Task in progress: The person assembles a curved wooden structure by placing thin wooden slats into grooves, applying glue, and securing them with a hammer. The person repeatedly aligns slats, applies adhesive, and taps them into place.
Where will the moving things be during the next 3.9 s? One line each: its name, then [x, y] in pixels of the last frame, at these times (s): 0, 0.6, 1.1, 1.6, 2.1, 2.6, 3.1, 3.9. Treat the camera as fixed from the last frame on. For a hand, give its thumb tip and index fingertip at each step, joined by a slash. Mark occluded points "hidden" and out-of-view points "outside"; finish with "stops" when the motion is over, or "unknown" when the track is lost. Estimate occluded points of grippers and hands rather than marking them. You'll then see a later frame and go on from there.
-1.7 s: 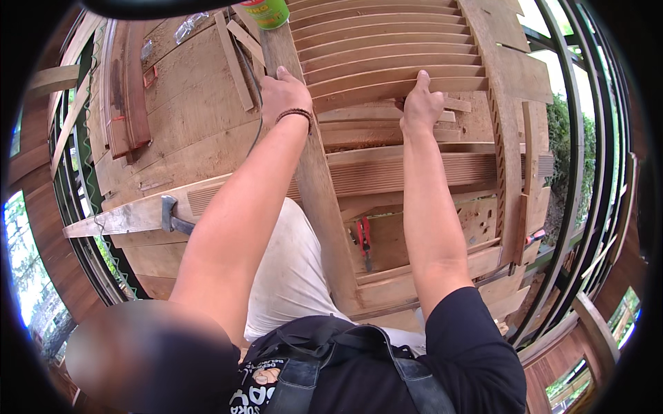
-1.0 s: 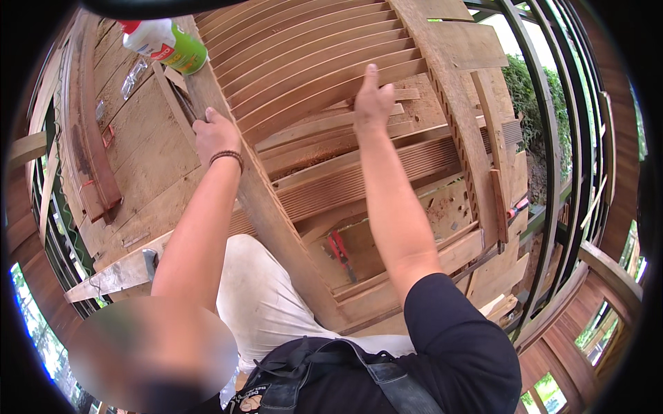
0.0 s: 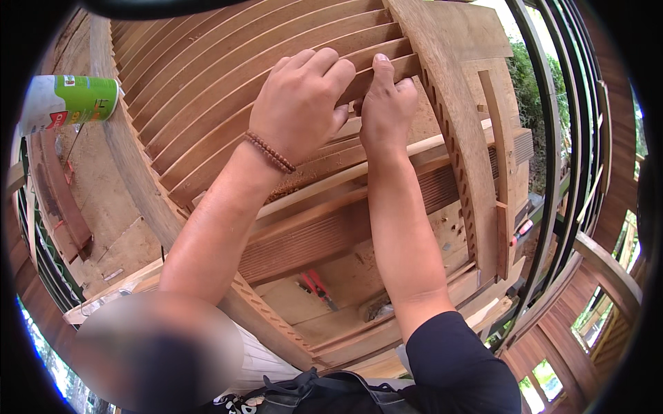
thin wooden slat: [290, 123] [287, 127] [280, 132] [277, 129] [280, 125] [274, 129] [282, 133] [273, 126]
left hand: [340, 102]/[342, 79] [344, 100]/[342, 81] [353, 95]/[352, 84] [358, 84]/[357, 82] [359, 85]/[357, 81] [359, 83]/[357, 82] [348, 98]/[346, 84] [365, 95]/[362, 83]
right hand: [381, 54]/[371, 82] [389, 51]/[379, 74] [389, 51]/[378, 70] [385, 61]/[397, 64] [392, 55]/[393, 67] [397, 50]/[388, 65] [391, 47]/[382, 68] [402, 64]/[392, 79]

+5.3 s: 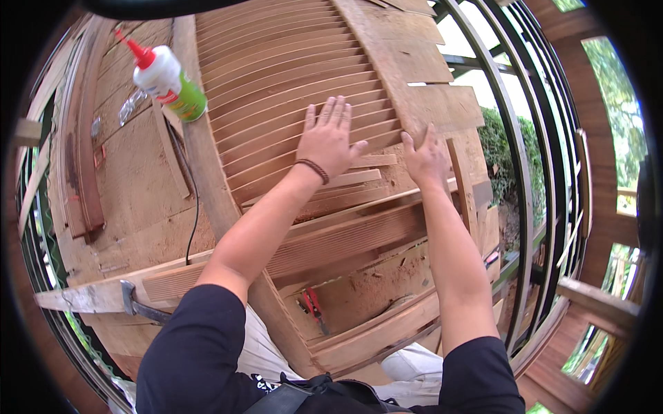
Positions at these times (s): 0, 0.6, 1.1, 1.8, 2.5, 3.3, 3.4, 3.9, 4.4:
green and white glue bottle with red nozzle: [169, 83] [169, 83] [169, 83] [169, 83] [169, 83] [197, 73] [172, 68] [272, 313] [329, 346]
left hand: [362, 140]/[347, 103] [230, 226]/[230, 190] [237, 221]/[237, 185] outside [48, 263]/[45, 209] [199, 45]/[177, 36] [173, 44]/[147, 39] [173, 264]/[203, 229] [235, 332]/[276, 293]
right hand: [404, 136]/[435, 127] [404, 142]/[430, 126] [403, 137]/[428, 124] [377, 352]/[386, 321] [384, 328]/[394, 316] [382, 340]/[388, 333] [376, 340]/[385, 326] [324, 365]/[353, 312] [352, 388]/[386, 316]

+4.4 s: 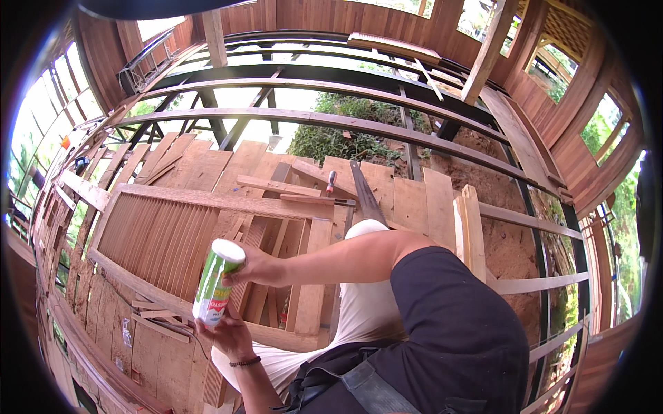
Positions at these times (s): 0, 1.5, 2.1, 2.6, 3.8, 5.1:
green and white glue bottle with red nozzle: [218, 285] [231, 285] [261, 282] [198, 306] [200, 306] [216, 318]
left hand: [195, 318]/[205, 297] [251, 294]/[234, 281] [278, 289]/[259, 272] [195, 309]/[194, 299] [200, 309]/[197, 299] [207, 322]/[211, 315]
right hand: [224, 283]/[215, 252] [258, 288]/[249, 266] [259, 296]/[245, 270] [277, 287]/[275, 279] [276, 300]/[265, 294] [237, 209]/[223, 203]

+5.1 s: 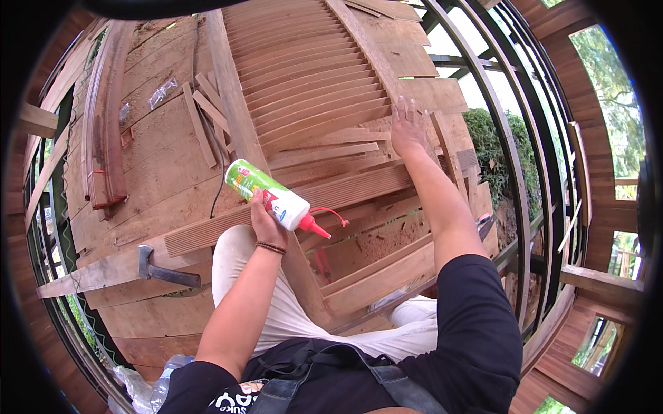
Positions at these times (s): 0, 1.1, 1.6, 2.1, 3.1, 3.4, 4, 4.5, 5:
green and white glue bottle with red nozzle: [268, 195] [274, 193] [260, 194] [247, 199] [248, 194] [248, 193] [247, 188] [249, 186] [273, 177]
left hand: [255, 189]/[266, 185] [259, 190]/[270, 185] [239, 192]/[262, 180] [227, 195]/[250, 181] [226, 190]/[251, 176] [227, 189]/[249, 174] [225, 187]/[248, 170] [226, 186]/[250, 168] [252, 169]/[274, 161]
right hand: [400, 126]/[394, 105] [393, 126]/[396, 107] [286, 162]/[276, 139] [287, 172]/[266, 149] [287, 167]/[264, 148] [283, 167]/[266, 145] [281, 162]/[277, 128] [285, 173]/[270, 142] [356, 228]/[360, 225]

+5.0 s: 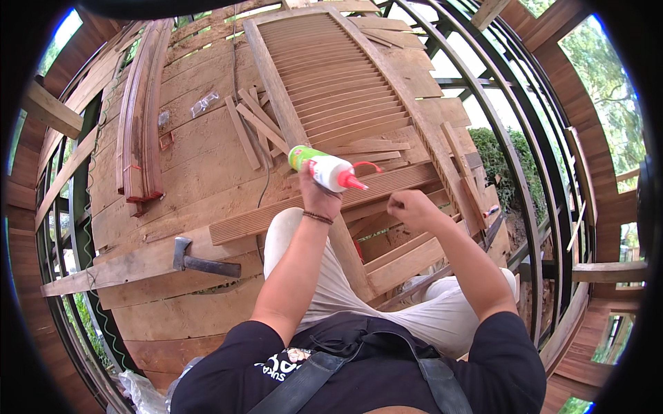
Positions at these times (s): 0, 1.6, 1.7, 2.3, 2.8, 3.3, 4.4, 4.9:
green and white glue bottle with red nozzle: [321, 169] [440, 247] [460, 248] [495, 297] [462, 340] hidden hidden hidden
thin wooden slat: hidden hidden hidden hidden hidden hidden [287, 128] [404, 145]
left hand: [304, 161]/[321, 156] outside/[440, 277] outside/[299, 308] [285, 186]/[288, 181] [262, 190]/[264, 189] [289, 186]/[286, 182] [188, 173]/[188, 174] [320, 168]/[320, 169]
right hand: [392, 208]/[394, 208] [423, 257]/[460, 225] [447, 258]/[483, 234] [500, 293]/[512, 301] [456, 319]/[462, 326] [450, 330]/[455, 334] [487, 211]/[489, 195] [441, 129]/[437, 132]

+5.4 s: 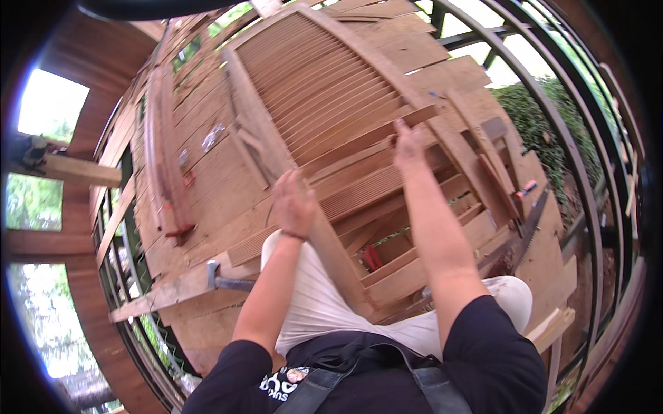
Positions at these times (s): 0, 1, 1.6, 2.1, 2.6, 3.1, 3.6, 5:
thin wooden slat: [369, 141] [371, 139] [418, 121] [373, 140] [363, 137] [363, 141] [358, 136] [353, 136]
left hand: [308, 193]/[289, 174] [313, 188]/[288, 166] [310, 185]/[295, 173] [282, 181]/[267, 186] stops
right hand: [394, 120]/[395, 120] [398, 116]/[398, 119] [431, 111]/[431, 112] [397, 115]/[391, 114] [391, 113]/[382, 112] [393, 118]/[384, 117] [386, 111]/[377, 110] [369, 118]/[366, 125]

